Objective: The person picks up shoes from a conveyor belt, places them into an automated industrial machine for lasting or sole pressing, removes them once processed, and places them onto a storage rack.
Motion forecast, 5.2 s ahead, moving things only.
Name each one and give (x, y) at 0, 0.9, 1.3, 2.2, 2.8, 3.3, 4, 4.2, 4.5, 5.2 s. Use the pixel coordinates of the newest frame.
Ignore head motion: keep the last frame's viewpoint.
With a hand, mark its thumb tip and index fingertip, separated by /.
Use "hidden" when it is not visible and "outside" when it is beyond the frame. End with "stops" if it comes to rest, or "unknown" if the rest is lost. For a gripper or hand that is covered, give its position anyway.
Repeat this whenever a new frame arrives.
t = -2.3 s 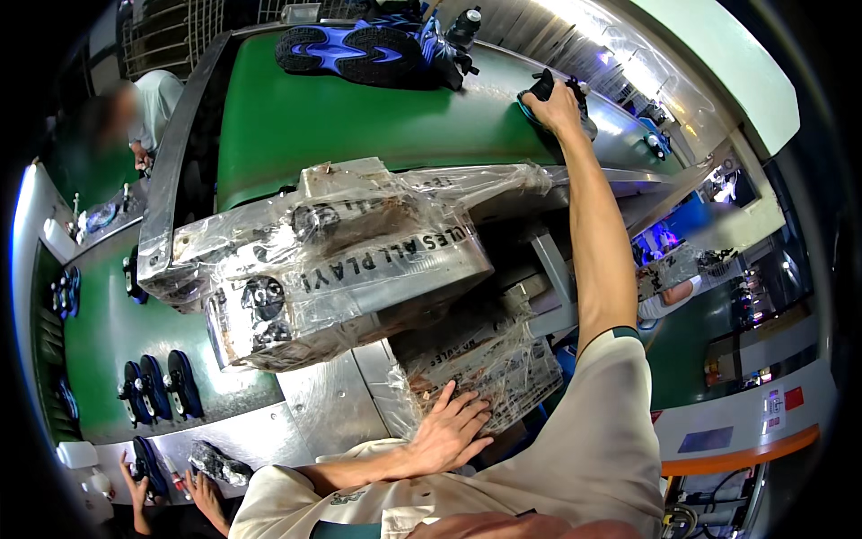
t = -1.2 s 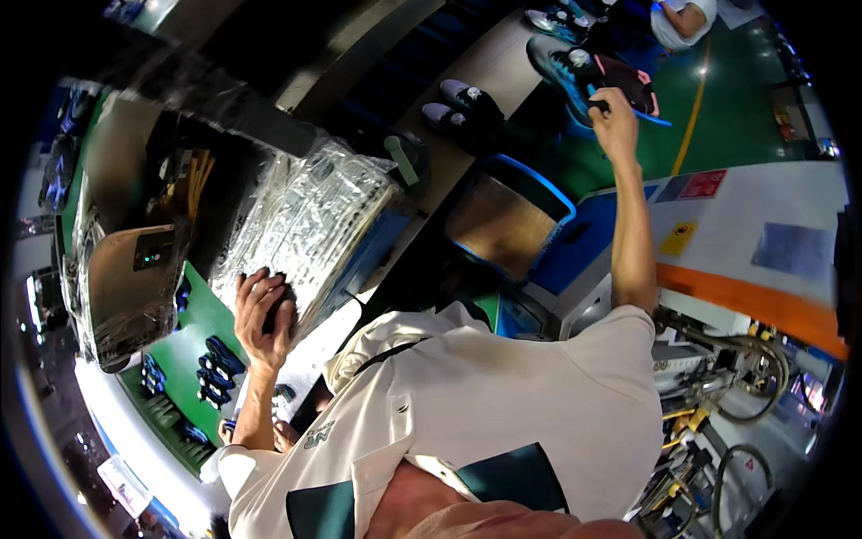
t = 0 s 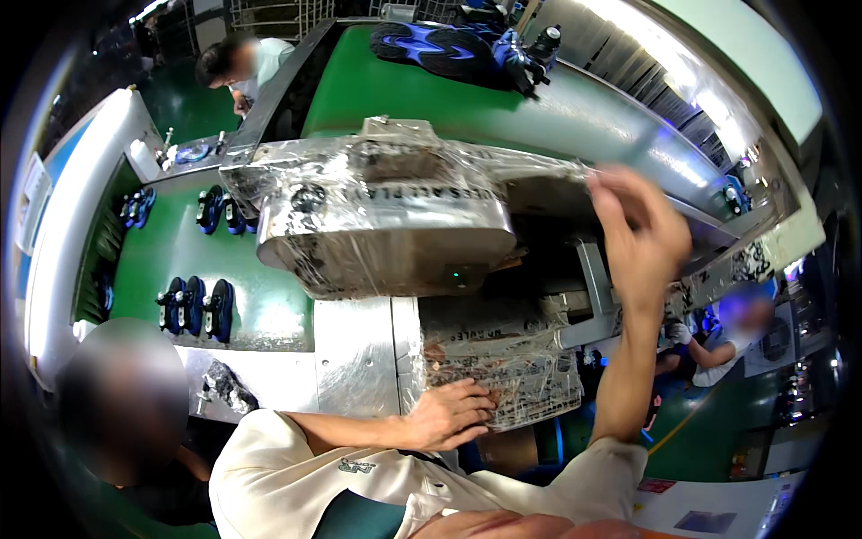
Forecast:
black sneaker with blue sole: (438, 51) (542, 126) (488, 396) outside outside outside outside stops
black sneaker with blue sole: hidden hidden hidden outside outside outside (444, 530) (354, 433) (293, 347) (272, 308)
left hand: (485, 429)/(484, 415) (477, 440)/(485, 417) (438, 361)/(481, 365) outside outside outside (427, 515)/(425, 509) (351, 423)/(352, 422) (299, 346)/(298, 347) (281, 329)/(261, 321)
right hand: (603, 194)/(605, 179) (515, 194)/(603, 140) (529, 387)/(535, 366) outside outside outside outside outside (641, 398)/(648, 388) (457, 44)/(477, 53)

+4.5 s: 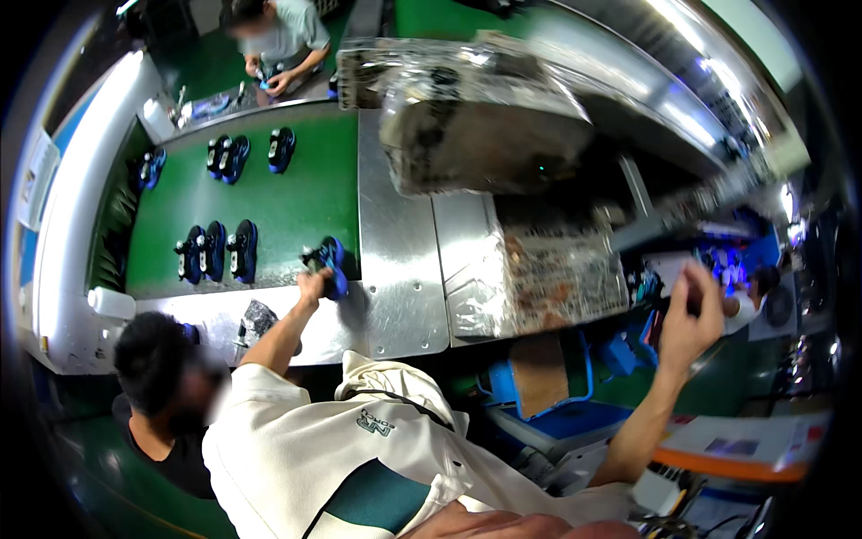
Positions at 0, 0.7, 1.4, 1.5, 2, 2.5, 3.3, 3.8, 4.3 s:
black sneaker with blue sole: (327, 267) (297, 235) stops
black sneaker with blue sole: hidden outside (619, 223) (587, 272) (551, 286) (543, 279) stops
black sneaker with blue sole: hidden hidden hidden hidden (558, 35) (634, 104) (583, 297) (583, 276) hidden
black sneaker with blue sole: hidden hidden hidden hidden hidden hidden hidden outside (670, 441)
left hand: (330, 268)/(328, 271) (307, 257)/(285, 251) outside outside (520, 30)/(532, 11) (606, 119)/(639, 98) outside outside (632, 414)/(671, 434)
right hand: (687, 282)/(692, 272) outside (634, 231)/(661, 179) (594, 279)/(623, 233) (537, 271)/(551, 241) (656, 230)/(720, 207) (570, 323)/(608, 319) (559, 293)/(596, 289) (624, 483)/(657, 453)

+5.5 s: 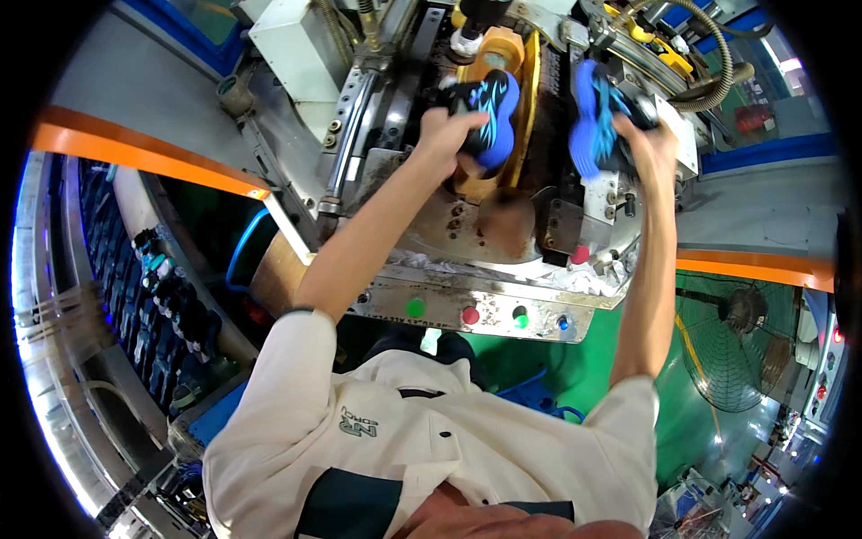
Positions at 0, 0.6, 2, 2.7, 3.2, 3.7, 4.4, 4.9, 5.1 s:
black sneaker with blue sole: (485, 119) (275, 400) (357, 505) stops
black sneaker with blue sole: hidden hidden (160, 400) (176, 466) (353, 378) (676, 284) (660, 163) (533, 103) (542, 105)
black sneaker with blue sole: (606, 119) (501, 57) hidden hidden hidden (664, 173) (550, 152) (293, 379) (323, 421)
left hand: (481, 120)/(473, 119) (298, 426)/(289, 414) (362, 488)/(373, 498) (360, 486)/(360, 491) (347, 436)/(343, 397) (634, 279)/(623, 235) (544, 154)/(534, 144) (305, 416)/(287, 395) (344, 429)/(328, 417)
right hand: (610, 122)/(626, 119) (467, 83)/(500, 64) (158, 403)/(144, 394) (193, 465)/(167, 443) (370, 407)/(366, 368) (675, 305)/(684, 293) (668, 170)/(676, 172) (526, 86)/(554, 81) (511, 98)/(531, 77)

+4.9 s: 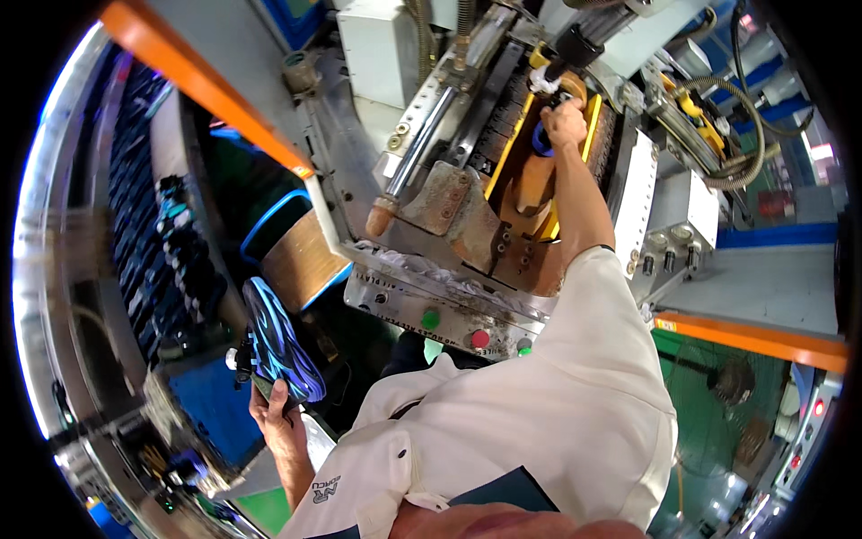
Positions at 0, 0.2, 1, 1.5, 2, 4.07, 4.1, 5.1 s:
black sneaker with blue sole: (184, 456) (184, 456) (184, 456) (173, 442) hidden (679, 223) (669, 202) (607, 163)
black sneaker with blue sole: (550, 128) (553, 132) hidden hidden hidden (598, 170) (594, 179) (350, 467)
black sneaker with blue sole: (276, 344) (298, 392) (303, 488) (296, 489) (251, 506) hidden hidden (250, 506)
left hand: (280, 387)/(267, 367) (316, 411)/(303, 397) (313, 476)/(314, 476) (308, 468)/(313, 481) (253, 491)/(257, 500) (575, 170)/(569, 164) (566, 179)/(561, 174) (305, 415)/(303, 397)
right hand: (545, 111)/(572, 109) (527, 117)/(548, 100) (173, 375)/(161, 368) (171, 424)/(152, 408) (167, 415)/(150, 400) (677, 227)/(687, 223) (667, 207)/(677, 203) (415, 290)/(408, 278)

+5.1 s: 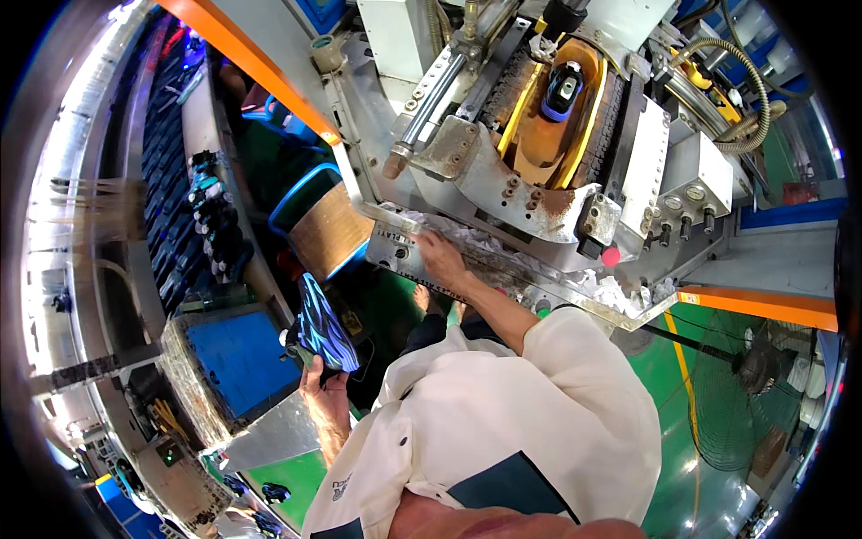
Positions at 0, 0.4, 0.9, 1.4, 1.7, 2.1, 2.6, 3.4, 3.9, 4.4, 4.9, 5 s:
black sneaker with blue sole: (318, 330) (332, 354) (226, 449) outside (258, 524) (239, 520) (222, 513) (222, 513) hidden hidden hidden hidden
white and black sneaker with cyan stripes: (120, 458) (120, 458) (120, 458) (120, 458) (120, 458) (124, 471) (128, 468) (198, 219) (304, 201) (304, 200) (314, 199) (325, 199)
left hand: (314, 361)/(313, 346) (311, 362)/(314, 347) (308, 381)/(311, 365) (323, 443)/(328, 437) (307, 461)/(313, 459) (267, 464)/(266, 474) (321, 416)/(320, 414) (241, 416)/(228, 386) (266, 269)/(282, 268) (258, 236)/(273, 242) (263, 247)/(273, 254) (263, 246)/(273, 253)
right hand: (423, 244)/(415, 232) outside/(703, 5) (566, 81)/(576, 67) (341, 121)/(340, 103) (118, 250)/(112, 239) (122, 470)/(116, 487) (133, 475)/(122, 479) (233, 222)/(231, 202) (316, 203)/(315, 194) (316, 201)/(310, 190) (325, 200)/(319, 190) (335, 200)/(333, 191)

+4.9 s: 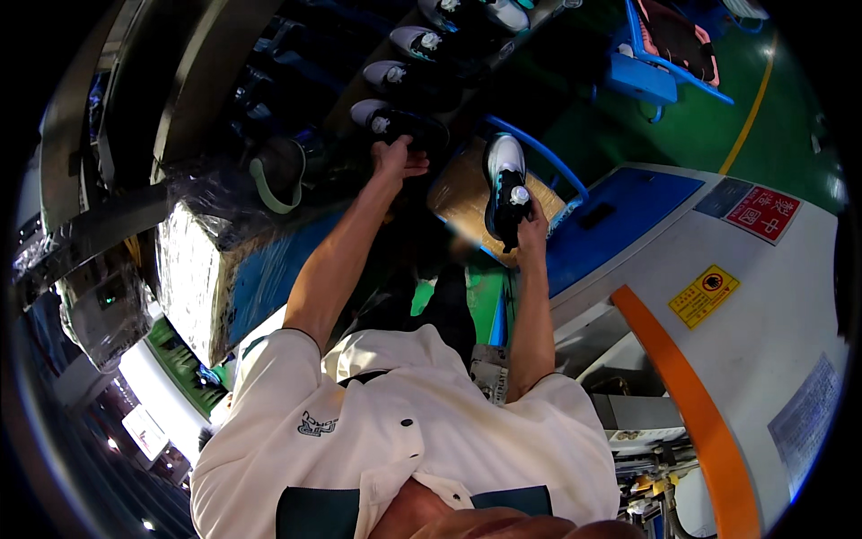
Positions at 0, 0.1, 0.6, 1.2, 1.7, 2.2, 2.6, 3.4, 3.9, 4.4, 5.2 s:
white and black sneaker with cyan stripes: (454, 13) (454, 13) (454, 13) (452, 14) (500, 157) (493, 231) (498, 238) (490, 204) (486, 197) (484, 201) (515, 216)
white and black sneaker with cyan stripes: (508, 189) (512, 193) (535, 216) (518, 205) (518, 205) hidden hidden (534, 216) (513, 232) (514, 237) (540, 230)
left hand: (408, 136)/(407, 147) (410, 134)/(409, 147) (410, 134)/(411, 150) (444, 235)/(445, 228) (477, 152)/(505, 152) (476, 206)/(500, 222) (477, 214)/(498, 230) (471, 194)/(485, 202) (462, 186)/(484, 195) (463, 192)/(480, 198) (499, 238)/(498, 227)
right hand: (511, 210)/(522, 187) (515, 213)/(526, 194) (535, 232)/(549, 225) (474, 4)/outside (549, 156)/(557, 141) (535, 206)/(527, 186) (524, 199)/(514, 191) (528, 232)/(531, 210) (526, 206)/(524, 202) (528, 212)/(526, 208) (526, 141)/(527, 123)

